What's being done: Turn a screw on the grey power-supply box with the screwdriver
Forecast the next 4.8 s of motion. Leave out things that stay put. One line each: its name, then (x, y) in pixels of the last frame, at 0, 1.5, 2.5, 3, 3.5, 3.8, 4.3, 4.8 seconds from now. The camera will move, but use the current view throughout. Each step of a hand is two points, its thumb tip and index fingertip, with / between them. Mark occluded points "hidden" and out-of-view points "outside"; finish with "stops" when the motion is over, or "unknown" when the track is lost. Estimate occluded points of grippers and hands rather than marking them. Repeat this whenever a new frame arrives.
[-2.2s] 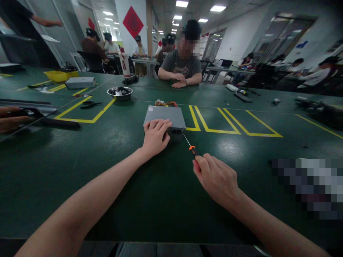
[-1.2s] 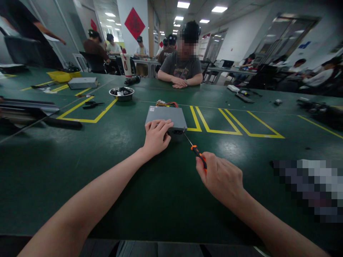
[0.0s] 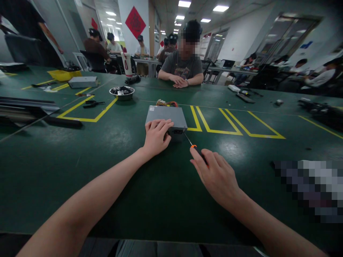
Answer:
right hand: (197, 160)/(194, 150) (200, 157)/(205, 151) (196, 163)/(190, 160) (199, 160)/(198, 159) (195, 157)/(201, 149) (197, 162)/(192, 159) (194, 159)/(197, 154) (195, 160)/(194, 150)

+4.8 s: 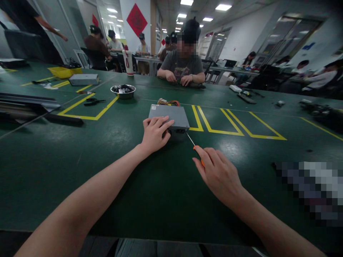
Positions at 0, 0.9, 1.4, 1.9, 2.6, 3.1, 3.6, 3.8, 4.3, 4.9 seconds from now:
right hand: (197, 160)/(196, 150) (198, 159)/(195, 149) (202, 159)/(198, 155) (199, 155)/(208, 143) (204, 159)/(198, 155) (190, 161)/(201, 149) (200, 163)/(198, 154) (202, 160)/(199, 154) (200, 160)/(197, 153) (200, 158)/(202, 152)

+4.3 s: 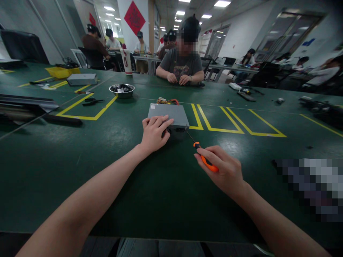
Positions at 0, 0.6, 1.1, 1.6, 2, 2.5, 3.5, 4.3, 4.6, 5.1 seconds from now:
orange and black screwdriver: (199, 148) (200, 149) (196, 151) (196, 152) (197, 150) (199, 149) (203, 148) (199, 150) (199, 150) (190, 152)
right hand: (200, 158)/(197, 152) (200, 157)/(202, 150) (194, 162)/(193, 151) (198, 161)/(192, 153) (199, 159)/(196, 152) (201, 158)/(198, 151) (204, 153)/(206, 149) (201, 159)/(199, 151) (198, 157)/(200, 145) (191, 159)/(189, 148)

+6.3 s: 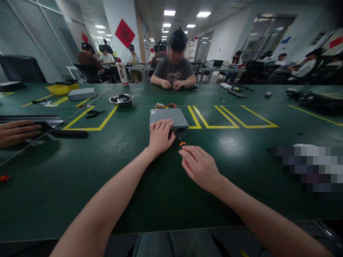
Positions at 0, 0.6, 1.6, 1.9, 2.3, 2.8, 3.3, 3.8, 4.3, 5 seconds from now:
right hand: (185, 158)/(179, 152) (183, 159)/(184, 155) (181, 160)/(185, 151) (183, 161)/(184, 160) (186, 160)/(184, 158) (184, 161)/(183, 158) (182, 160)/(183, 152) (184, 158)/(186, 149) (187, 156)/(188, 148) (183, 160)/(184, 152)

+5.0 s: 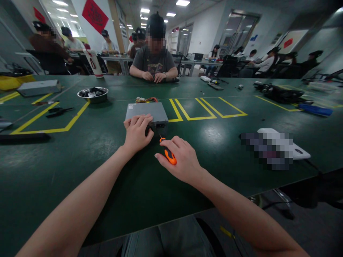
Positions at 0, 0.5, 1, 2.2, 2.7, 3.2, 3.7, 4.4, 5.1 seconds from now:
orange and black screwdriver: (164, 143) (165, 144) (164, 143) (175, 143) (176, 142) (175, 145) (175, 143) stops
right hand: (161, 154)/(162, 146) (163, 153)/(163, 144) (163, 153)/(164, 144) (176, 152)/(174, 148) (174, 152)/(175, 144) (176, 154)/(174, 153) (176, 152)/(174, 147) (177, 152)/(174, 149) (179, 150)/(177, 149)

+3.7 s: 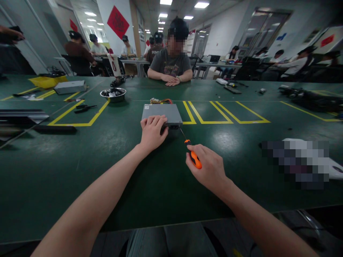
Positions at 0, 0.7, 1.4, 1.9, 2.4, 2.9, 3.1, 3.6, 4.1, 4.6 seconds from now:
right hand: (190, 155)/(188, 149) (190, 155)/(187, 151) (193, 153)/(191, 152) (193, 152)/(192, 149) (192, 151)/(193, 146) (193, 149)/(196, 143) (193, 152)/(191, 147) (193, 151)/(194, 148) (194, 149)/(195, 146) (196, 148)/(198, 143)

